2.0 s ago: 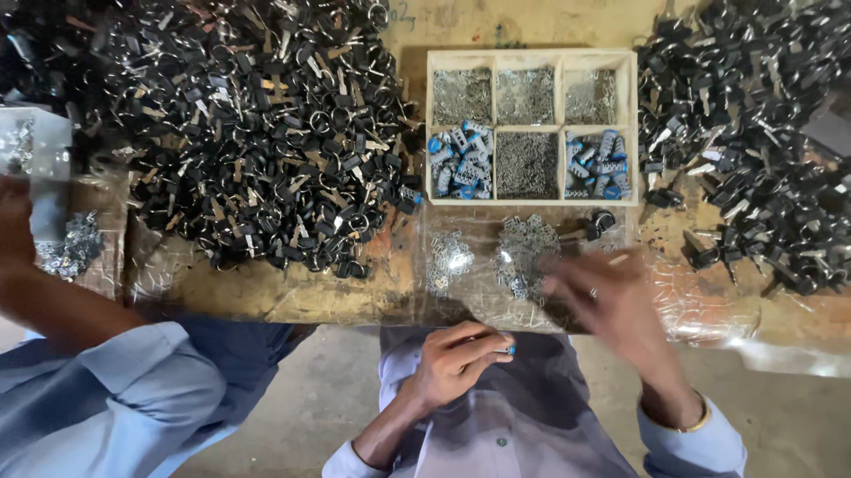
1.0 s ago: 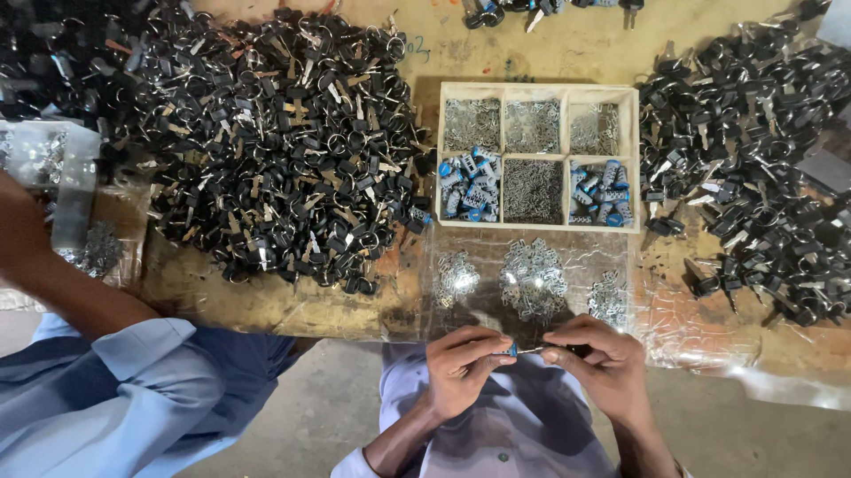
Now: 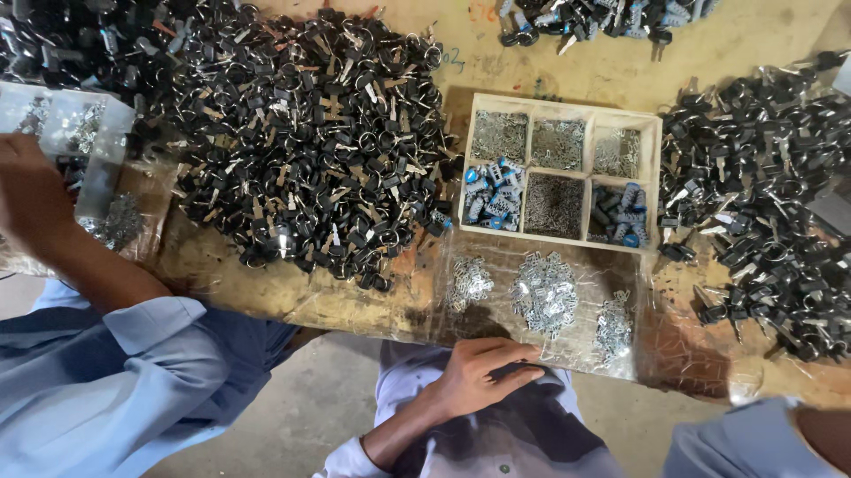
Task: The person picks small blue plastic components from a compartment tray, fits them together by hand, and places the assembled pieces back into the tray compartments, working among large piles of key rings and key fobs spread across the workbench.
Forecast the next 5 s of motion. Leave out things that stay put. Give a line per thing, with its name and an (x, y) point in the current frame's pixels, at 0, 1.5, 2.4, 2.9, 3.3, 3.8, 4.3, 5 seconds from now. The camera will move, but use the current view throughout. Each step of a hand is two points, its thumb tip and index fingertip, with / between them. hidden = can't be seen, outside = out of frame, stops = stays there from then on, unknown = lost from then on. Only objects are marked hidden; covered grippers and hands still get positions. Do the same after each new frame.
blue-capped lock cylinder: hidden hidden (431, 127) (446, 135) (479, 159) (538, 188) (540, 197) (543, 195)
black-headed keys on a ring: (675, 252) (620, 266) (623, 268) hidden hidden hidden hidden hidden
left hand: (536, 373)/(536, 349) (602, 207)/(609, 198) (420, 131)/(425, 115) (445, 147)/(444, 126) (473, 172)/(479, 146) (530, 198)/(535, 177) (532, 211)/(534, 188) (533, 208)/(535, 188)
right hand: (711, 287)/(707, 265) (617, 279)/(636, 264) (444, 230)/(450, 214) (494, 207)/(497, 192) (535, 201)/(542, 192) (568, 194)/(577, 187) (561, 199)/(558, 189) (558, 208)/(562, 193)

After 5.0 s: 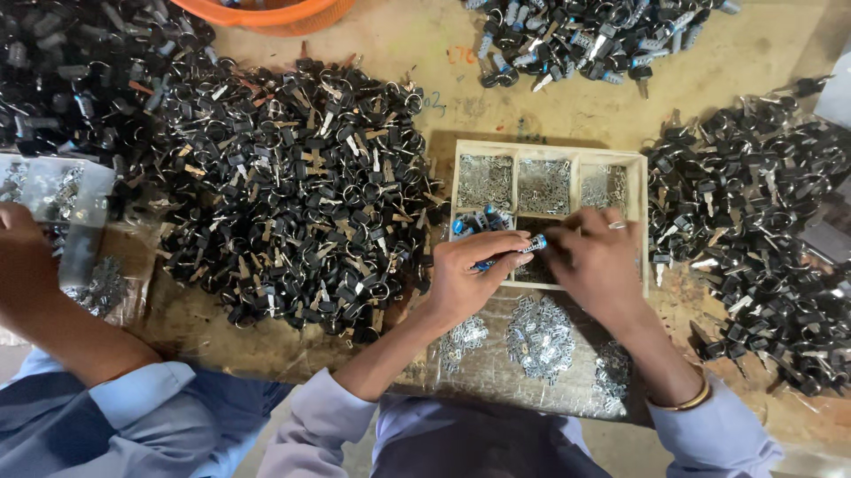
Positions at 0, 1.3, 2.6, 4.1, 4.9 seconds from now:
right hand: (548, 251)/(551, 236) (544, 255)/(533, 243) (548, 247)/(549, 234) (545, 254)/(539, 240) (544, 257)/(542, 242)

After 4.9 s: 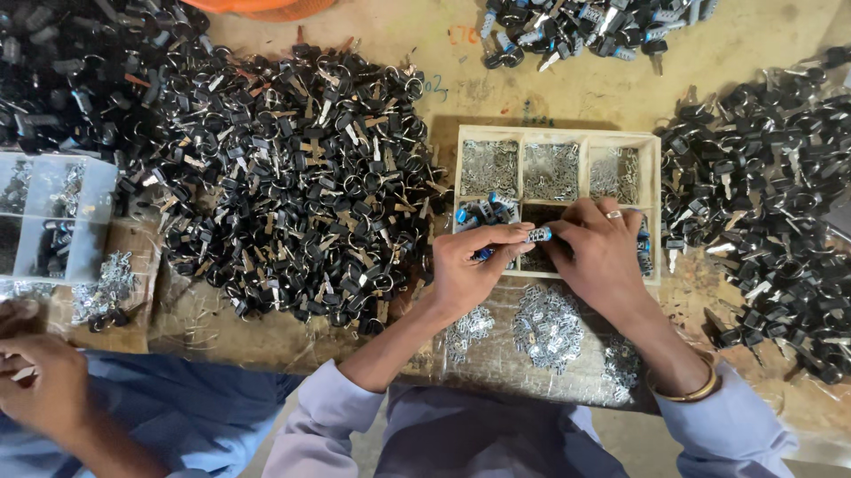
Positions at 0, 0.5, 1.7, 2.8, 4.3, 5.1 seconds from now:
blue-capped lock cylinder: (537, 235) (536, 236) (537, 235) (535, 231) (508, 390) (481, 382)
left hand: (524, 242)/(524, 229) (523, 244)/(523, 232) (523, 246)/(525, 232) (524, 242)/(523, 231) (498, 402)/(495, 385) (472, 393)/(470, 381)
right hand: (551, 243)/(549, 229) (551, 233)/(549, 224) (558, 241)/(555, 224) (633, 310)/(639, 293) (565, 413)/(567, 404) (508, 387)/(498, 362)

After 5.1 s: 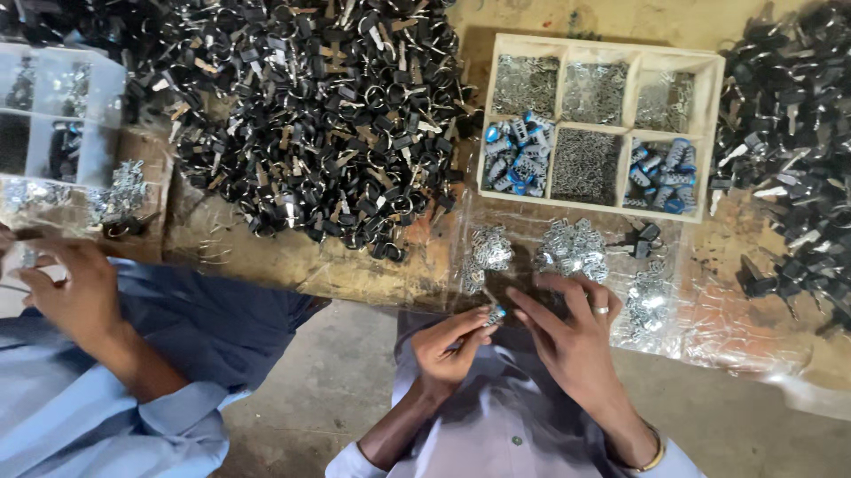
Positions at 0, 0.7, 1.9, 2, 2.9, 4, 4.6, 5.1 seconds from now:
blue-capped lock cylinder: (493, 315) (497, 317) (505, 322) (520, 324) (552, 350) (542, 328) (536, 333) (531, 329)
left hand: (484, 326)/(483, 312) (488, 328)/(487, 312) (498, 334)/(495, 319) (510, 336)/(507, 320) (538, 359)/(542, 349) (523, 343)/(530, 329) (523, 345)/(524, 332) (520, 341)/(518, 328)
right hand: (522, 319)/(514, 292) (528, 335)/(522, 320) (541, 341)/(544, 334) (558, 326)/(562, 317) (563, 372)/(562, 353) (548, 345)/(561, 338) (596, 353)/(619, 324) (606, 367)/(601, 348)

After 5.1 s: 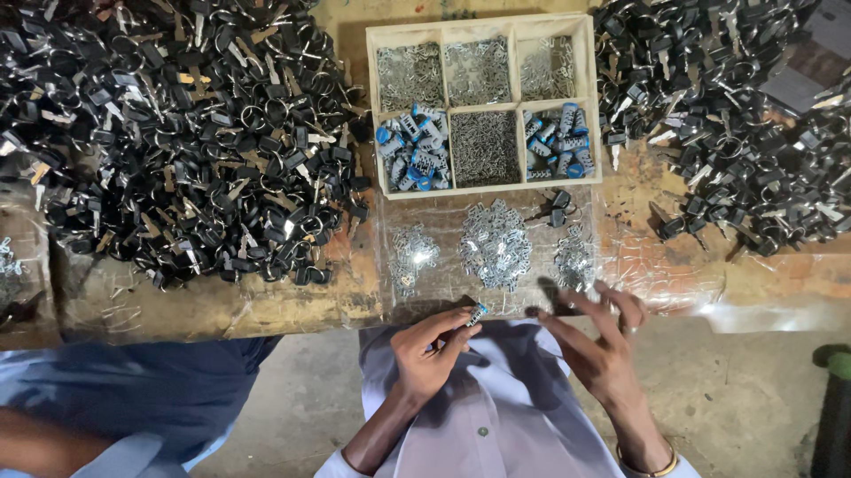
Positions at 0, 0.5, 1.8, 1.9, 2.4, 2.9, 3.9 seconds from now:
blue-capped lock cylinder: (476, 313) (479, 312) (475, 308) (480, 310) (500, 340) (480, 338) (465, 324)
black-headed keys on a ring: (557, 207) (557, 207) (557, 207) (557, 207) (557, 207) (557, 207) (513, 318)
left hand: (468, 328)/(463, 315) (468, 325)/(467, 310) (461, 328)/(464, 311) (461, 330)/(469, 314) (483, 350)/(490, 344) (470, 337)/(475, 328) (452, 326)/(461, 317)
right hand: (553, 332)/(543, 317) (498, 326)/(497, 313) (485, 329)/(491, 317) (485, 332)/(492, 322) (503, 352)/(512, 332) (525, 294)/(531, 267) (505, 324)/(500, 309)

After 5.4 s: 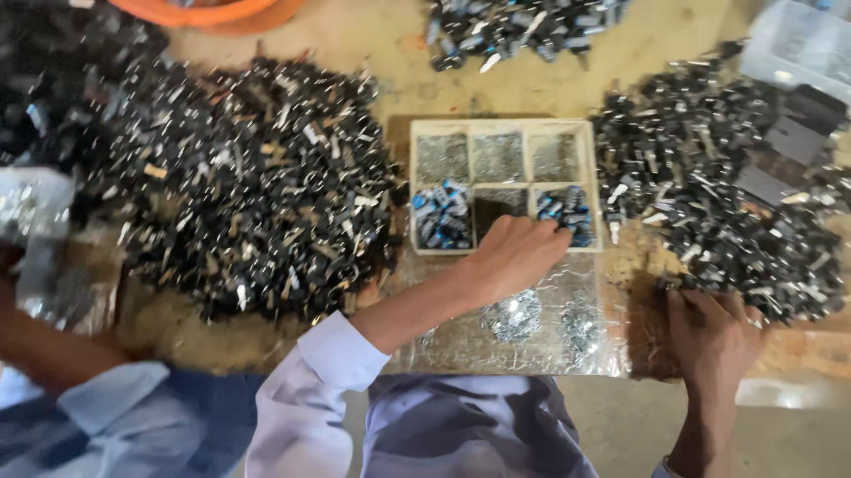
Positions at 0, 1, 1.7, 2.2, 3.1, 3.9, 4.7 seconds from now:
black-headed keys on a ring: hidden (666, 271) (572, 270) hidden hidden hidden hidden
left hand: (547, 251)/(551, 241) (496, 229)/(498, 208) (483, 232)/(480, 215) (483, 230)/(481, 207) (486, 237)/(482, 217) (482, 229)/(478, 211) (485, 235)/(476, 218)
right hand: (671, 291)/(683, 293) (658, 278)/(669, 276) (571, 284)/(583, 267) (530, 237)/(532, 222) (507, 225)/(504, 210) (510, 224)/(511, 214) (499, 229)/(488, 217)

